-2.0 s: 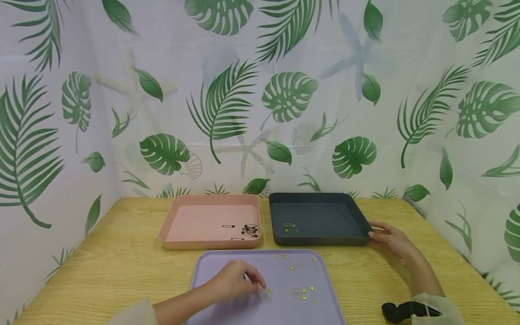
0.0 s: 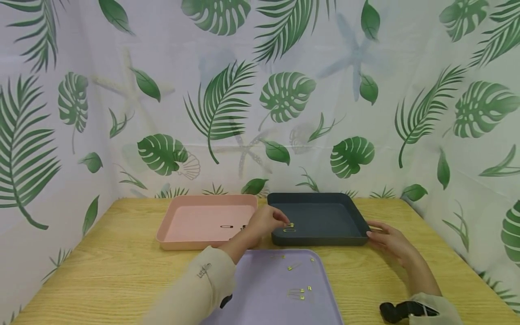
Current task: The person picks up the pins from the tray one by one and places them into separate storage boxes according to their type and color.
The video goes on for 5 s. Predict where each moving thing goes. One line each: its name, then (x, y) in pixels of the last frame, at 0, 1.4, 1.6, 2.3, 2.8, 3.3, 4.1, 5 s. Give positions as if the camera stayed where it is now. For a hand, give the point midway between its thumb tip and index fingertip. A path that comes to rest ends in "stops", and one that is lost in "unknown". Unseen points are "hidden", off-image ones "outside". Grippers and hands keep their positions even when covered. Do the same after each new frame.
left hand: (293, 219) (296, 217) (296, 216) (295, 217) (299, 223) (302, 242) (300, 256) (299, 258)

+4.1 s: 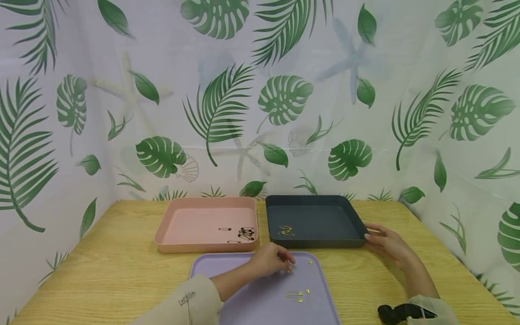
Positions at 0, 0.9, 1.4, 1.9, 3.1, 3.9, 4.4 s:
gold safety pin: (292, 269) (292, 269) (294, 268) (296, 257) (295, 223) (294, 222) (289, 229)
left hand: (298, 258) (297, 260) (296, 259) (298, 250) (297, 217) stops

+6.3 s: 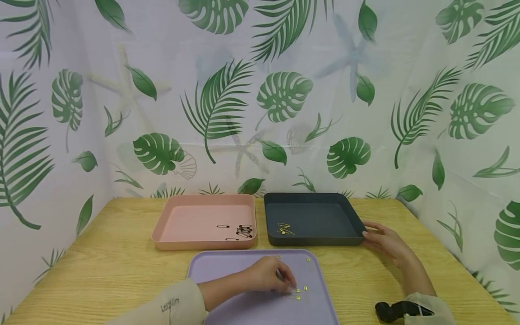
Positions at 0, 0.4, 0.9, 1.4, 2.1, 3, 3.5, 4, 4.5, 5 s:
gold safety pin: (294, 290) (295, 289) (294, 289) (292, 286) (291, 272) (294, 246) (295, 232) (292, 225) stops
left hand: (297, 278) (296, 278) (294, 276) (292, 272) (292, 261) (296, 240) (296, 226) (295, 220) stops

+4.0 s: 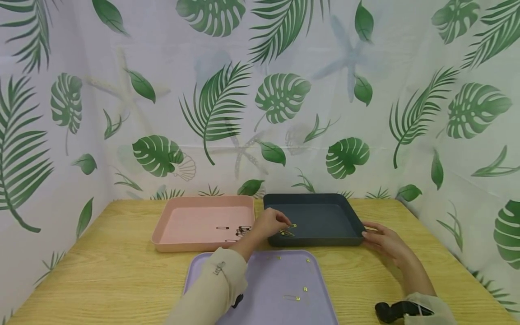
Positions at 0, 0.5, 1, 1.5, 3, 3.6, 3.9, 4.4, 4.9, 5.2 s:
left hand: (295, 220) (296, 218) (296, 219) (296, 219) (294, 267) (294, 281) stops

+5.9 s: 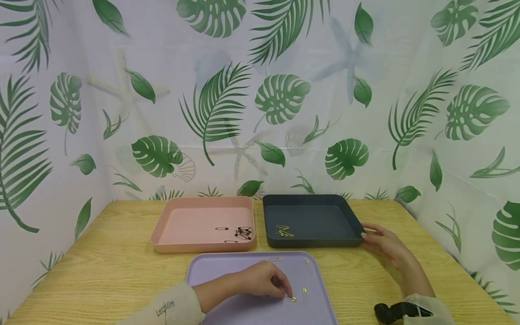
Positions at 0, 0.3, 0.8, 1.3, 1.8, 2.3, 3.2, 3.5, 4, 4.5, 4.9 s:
gold safety pin: (292, 297) (292, 295) (293, 276) (292, 247) (293, 227) (293, 224) (288, 233) hidden hidden hidden hidden
left hand: (292, 284) (292, 281) (293, 263) (294, 240) (296, 221) (296, 218) (296, 219) (296, 222) (291, 236) (285, 249) (280, 252)

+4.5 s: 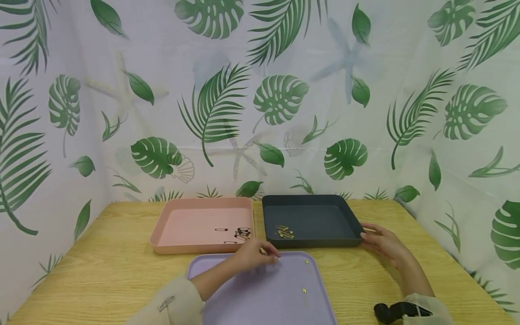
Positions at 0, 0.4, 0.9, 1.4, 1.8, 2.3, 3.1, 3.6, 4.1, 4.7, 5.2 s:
gold safety pin: (275, 260) (275, 260) (275, 260) (275, 262) (276, 266) (277, 267) (280, 268) (283, 258) (286, 235) (290, 226) (288, 226)
left hand: (284, 250) (280, 253) (279, 257) (280, 257) (281, 257) (280, 257) (281, 257) (285, 249) (289, 230) (293, 219) (292, 220)

